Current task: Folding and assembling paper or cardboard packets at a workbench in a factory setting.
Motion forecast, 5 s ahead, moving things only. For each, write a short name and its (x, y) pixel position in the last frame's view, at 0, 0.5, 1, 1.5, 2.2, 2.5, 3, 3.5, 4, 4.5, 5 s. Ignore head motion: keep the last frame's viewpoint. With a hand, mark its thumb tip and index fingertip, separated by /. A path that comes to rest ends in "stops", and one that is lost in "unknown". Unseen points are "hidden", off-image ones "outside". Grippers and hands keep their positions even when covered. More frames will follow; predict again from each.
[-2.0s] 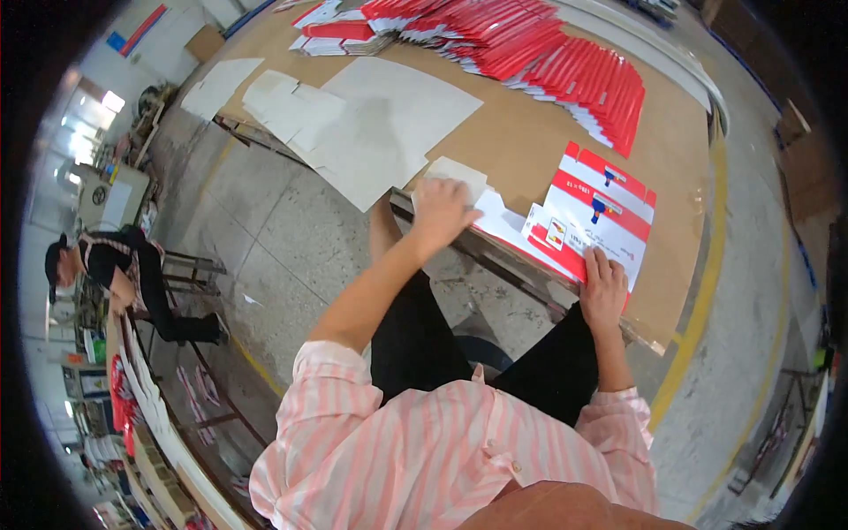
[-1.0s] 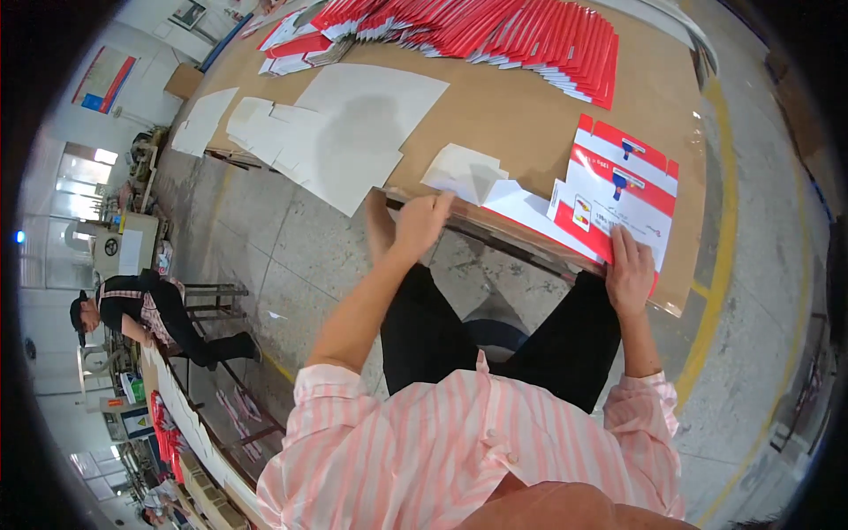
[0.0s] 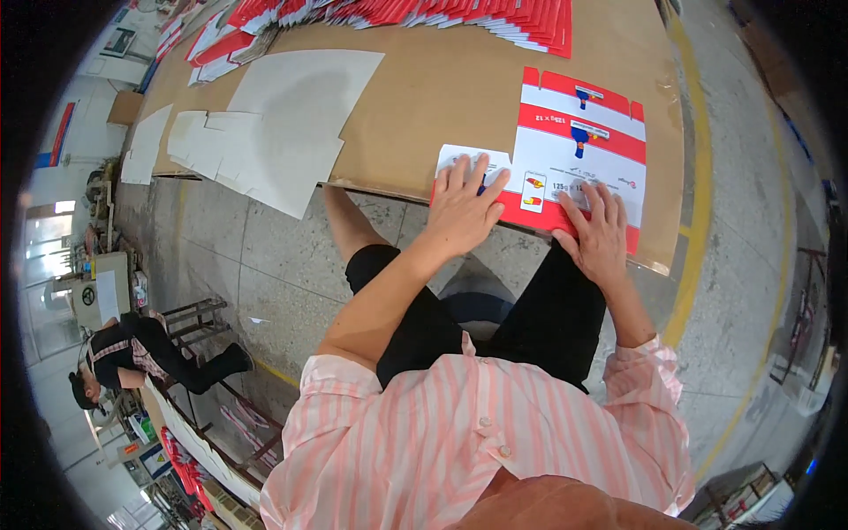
red and white carton blank: (570, 166) (569, 167) (604, 39) hidden hidden hidden hidden hidden hidden hidden hidden
red and white carton blank: (285, 129) (285, 129) (285, 129) (270, 123) (570, 180) (566, 163) (573, 160) (620, 201) (586, 159) (550, 155) (555, 157)
left hand: (500, 201)/(503, 172) (455, 219)/(457, 188) (327, 202)/(313, 168) (271, 192)/(270, 182) (454, 210)/(450, 198) (506, 207)/(499, 192) (491, 178)/(495, 161) (582, 222)/(591, 208) (537, 202)/(536, 177) (437, 190)/(423, 186) (379, 185)/(378, 171)
right hand: (559, 228)/(568, 195) (598, 258)/(594, 242) (640, 57)/(642, 50) (554, 104)/(553, 89) (629, 269)/(629, 254) (623, 256)/(629, 225) (641, 231)/(677, 209) (668, 211)/(701, 203) (602, 217)/(606, 184) (580, 217)/(574, 182) (581, 217)/(576, 184)

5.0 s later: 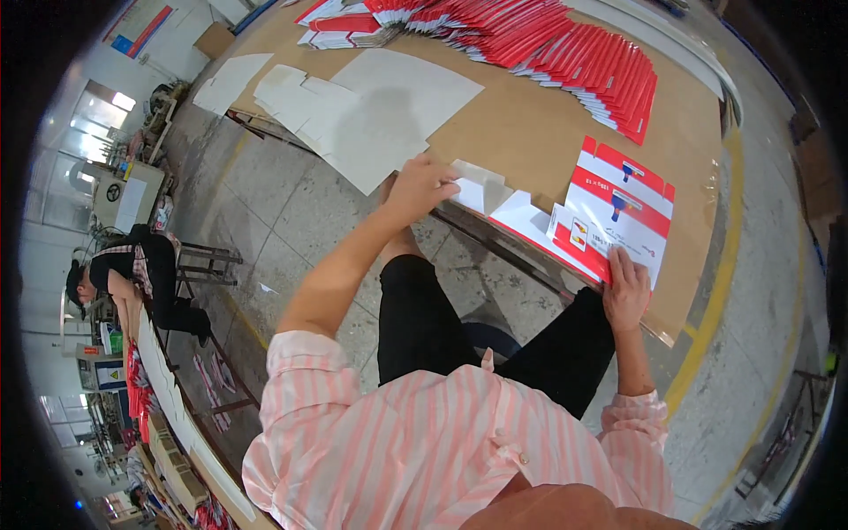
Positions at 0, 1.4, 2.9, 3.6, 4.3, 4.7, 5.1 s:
red and white carton blank: (368, 114) (368, 114) (458, 155) (606, 240) (634, 250) (634, 228) (635, 228)
left hand: (453, 196)/(456, 184) (550, 227)/(561, 209) (458, 228)/(462, 218) (570, 250)/(564, 238) (566, 242)/(570, 233) (596, 286)/(613, 275) (597, 251)/(601, 236)
right hand: (610, 280)/(614, 249) (572, 298)/(583, 277) (551, 237)/(543, 215) (659, 338)/(670, 322) (676, 332)/(702, 326) (631, 273)/(654, 247) (634, 283)/(645, 260)

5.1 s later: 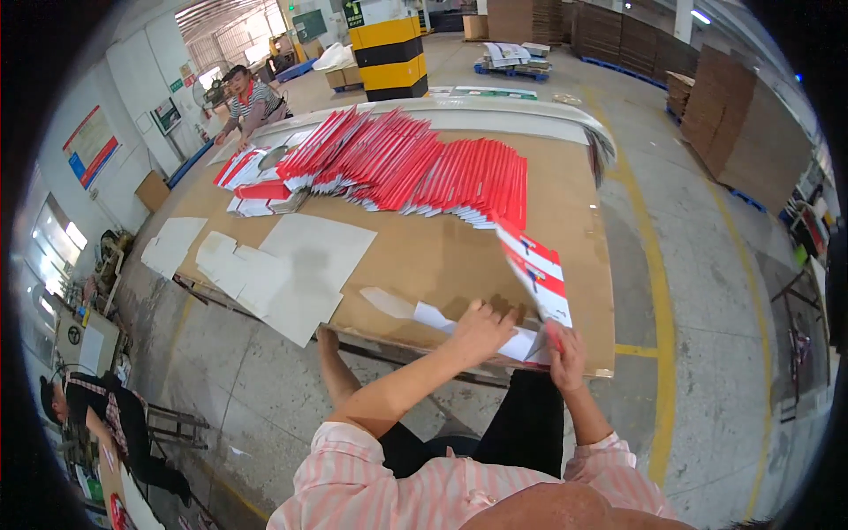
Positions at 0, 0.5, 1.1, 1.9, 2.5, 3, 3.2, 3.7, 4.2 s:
red and white carton blank: (533, 302) (501, 311) (500, 312) (501, 309) (508, 309) (524, 310) (565, 279) (516, 194) hidden
red and white carton blank: (289, 272) (289, 272) (289, 272) (289, 272) (289, 272) (289, 272) (289, 272) (286, 273) (461, 319)
left hand: (507, 336)/(507, 323) (405, 325)/(392, 307) (360, 347)/(359, 335) (434, 349)/(432, 334) (458, 345)/(459, 323) (393, 342)/(390, 325) (320, 348)/(312, 318) (292, 341)/(294, 321) (426, 391)/(434, 357)
right hand: (552, 345)/(552, 323) (519, 352)/(515, 332) (511, 356)/(507, 338) (513, 358)/(511, 331) (503, 364)/(505, 341) (587, 372)/(584, 359) (631, 284)/(627, 269) (527, 212)/(536, 202) (489, 374)/(477, 352)

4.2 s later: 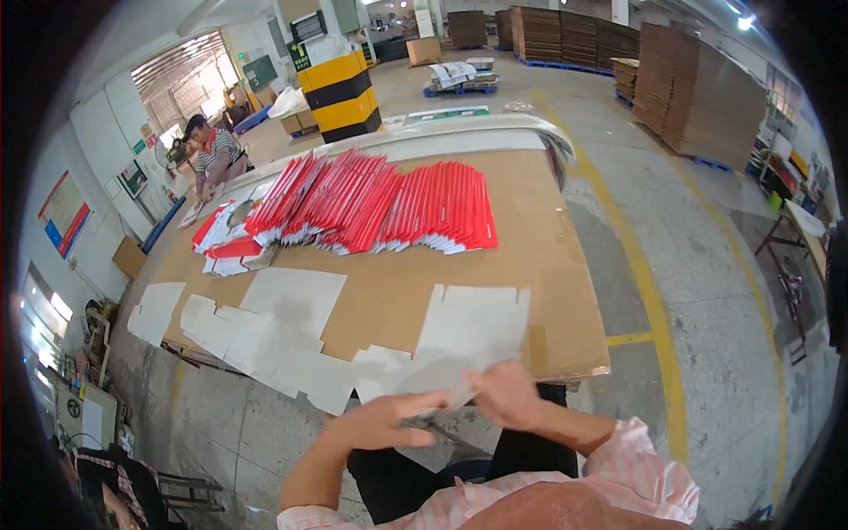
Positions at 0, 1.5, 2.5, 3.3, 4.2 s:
red and white carton blank: (450, 347) (559, 321) (495, 327) stops
left hand: (428, 425)/(430, 390) (500, 369)/(501, 360) (433, 353)/(415, 325) (376, 381)/(373, 365) (447, 384)/(443, 367)
right hand: (488, 397)/(471, 378) (616, 324)/(641, 302) (520, 370)/(514, 347) (530, 367)/(521, 344) (513, 379)/(511, 352)

